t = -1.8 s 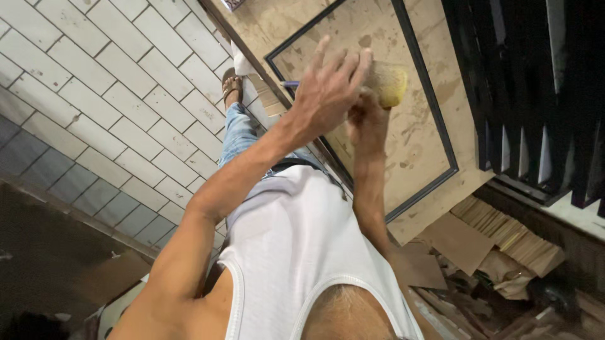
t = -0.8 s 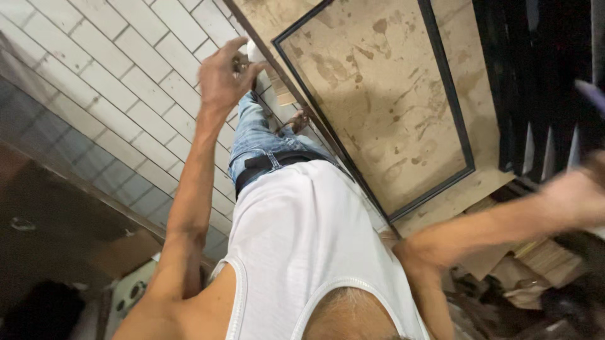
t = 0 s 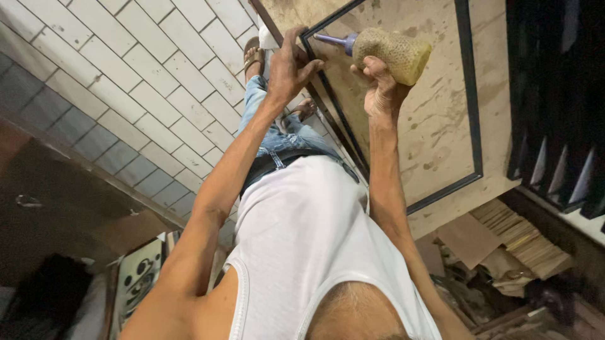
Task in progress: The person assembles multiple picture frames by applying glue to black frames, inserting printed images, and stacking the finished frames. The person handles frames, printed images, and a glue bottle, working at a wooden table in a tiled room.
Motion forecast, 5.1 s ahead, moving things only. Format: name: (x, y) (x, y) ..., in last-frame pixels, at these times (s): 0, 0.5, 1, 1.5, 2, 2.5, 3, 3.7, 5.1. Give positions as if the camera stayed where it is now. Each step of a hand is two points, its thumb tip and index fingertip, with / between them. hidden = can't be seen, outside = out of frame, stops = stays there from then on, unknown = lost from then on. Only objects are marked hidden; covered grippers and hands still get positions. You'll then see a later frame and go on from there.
glue bottle with purple nozzle: (388, 53) (364, 71) (406, 48) (504, 1) (458, 60) (468, 169) (468, 193) (381, 229) (390, 175)
black picture frame: (402, 90) (407, 87) (414, 89) (423, 70) (430, 84) (441, 118) (446, 131) (420, 126) (432, 146)
left hand: (320, 62)/(302, 28) (317, 68)/(301, 34) (313, 70)/(300, 36) (310, 67)/(294, 36) (305, 61)/(288, 32) (290, 49)/(274, 19) (295, 48)/(271, 13) (276, 42)/(246, 7) (284, 50)/(274, 35)
right hand: (373, 63)/(384, 49) (346, 81)/(373, 52) (387, 54)/(410, 33) outside (451, 52)/(481, 42) (457, 163)/(474, 170) (460, 185)/(477, 188) (382, 224)/(392, 223) (380, 183)/(390, 177)

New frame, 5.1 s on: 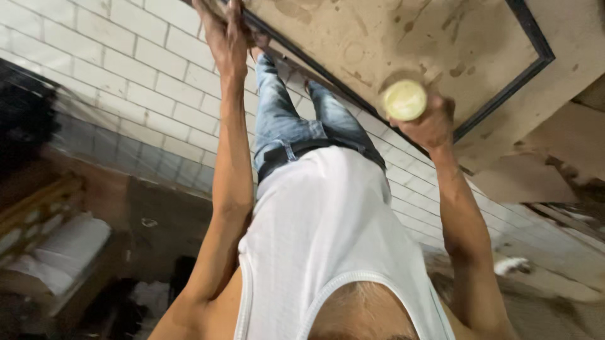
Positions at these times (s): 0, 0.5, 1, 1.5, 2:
glue bottle with purple nozzle: (405, 97) (411, 85) (475, 179) (369, 66) (342, 32)
black picture frame: (406, 33) (411, 44) (399, 74) (400, 32) (398, 20)
left hand: (220, 6)/outside (240, 16)/(255, 28) (215, 26)/(223, 17) (214, 7)/(231, 11) (208, 14)/(255, 18)
right hand: (395, 111)/(405, 99) (392, 101)/(413, 69) (461, 179)/(465, 171) (355, 76)/(363, 54) (327, 52)/(343, 15)

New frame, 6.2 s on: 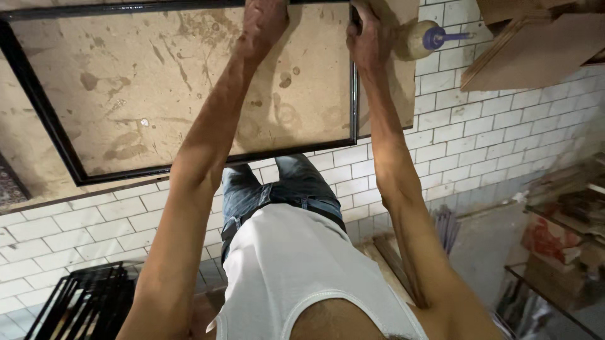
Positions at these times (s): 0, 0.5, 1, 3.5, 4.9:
black picture frame: (203, 87) (209, 94) (209, 97) (170, 84) (170, 84)
Arabic calligraphy print: (9, 184) (9, 184) (9, 184) outside outside
right hand: (353, 26)/(357, 2) (357, 35)/(362, 6) (352, 47)/(364, 5) outside unknown

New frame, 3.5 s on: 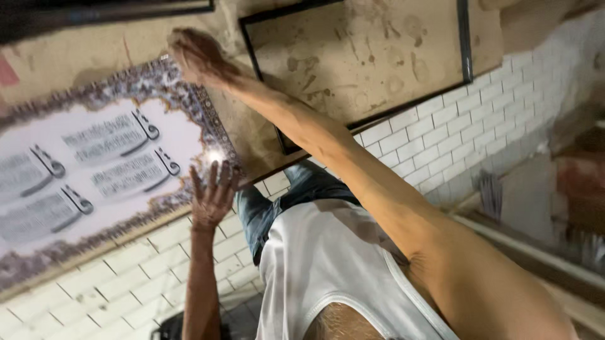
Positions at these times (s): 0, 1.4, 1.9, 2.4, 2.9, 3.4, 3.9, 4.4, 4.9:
Arabic calligraphy print: (71, 175) outside outside outside (96, 276) (256, 179) (362, 74) (374, 54) (373, 54)
left hand: (228, 179)/(237, 166) (30, 176)/outside (19, 176)/outside outside outside (96, 276)/(85, 261) (238, 123)/(222, 113) (250, 104)/(224, 94) (245, 109)/(224, 95)

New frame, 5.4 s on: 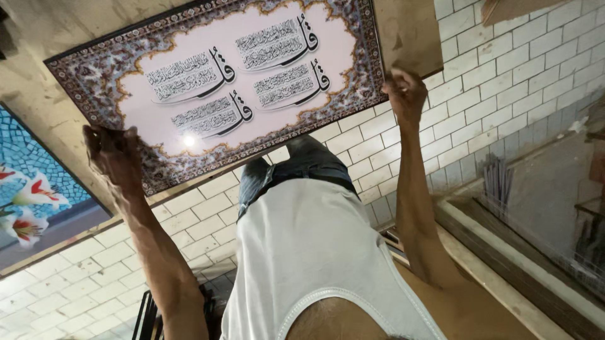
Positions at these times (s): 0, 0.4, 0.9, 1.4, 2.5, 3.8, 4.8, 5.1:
black picture frame: (232, 87) (239, 81) (241, 76) (262, 103) (223, 112) (226, 120) (258, 123) (281, 132)
Arabic calligraphy print: (232, 87) (237, 81) (244, 74) (275, 94) (226, 102) (226, 117) (251, 121) (275, 128)
left hand: (131, 131)/(96, 124) (136, 138)/(100, 126) (92, 110)/(80, 109) unknown
right hand: (386, 83)/(392, 71) (388, 102)/(386, 96) (333, 128)/(337, 116) (247, 188)/(253, 185) (319, 147)/(318, 147) outside (374, 111)/(369, 97) (377, 101)/(369, 92)

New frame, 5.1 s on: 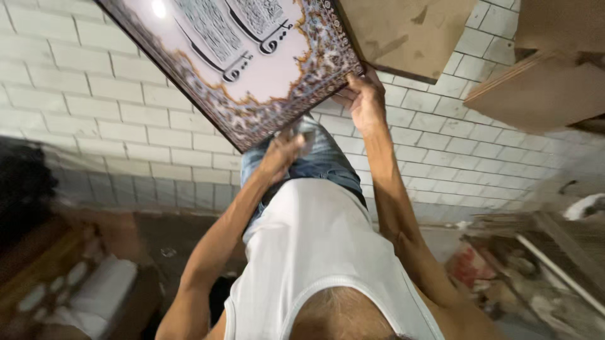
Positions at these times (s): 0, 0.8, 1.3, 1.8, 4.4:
black picture frame: (227, 24) (247, 73) (247, 75) (240, 87) outside
Arabic calligraphy print: (227, 24) (247, 73) (247, 75) (240, 87) outside
left hand: (301, 141)/(305, 129) (319, 105)/(317, 102) (251, 132)/(256, 125) (308, 109)/(308, 106) outside
right hand: (353, 80)/(350, 67) (341, 89)/(336, 88) (349, 91)/(338, 82) (331, 94)/(327, 91) (392, 18)/(417, 20)

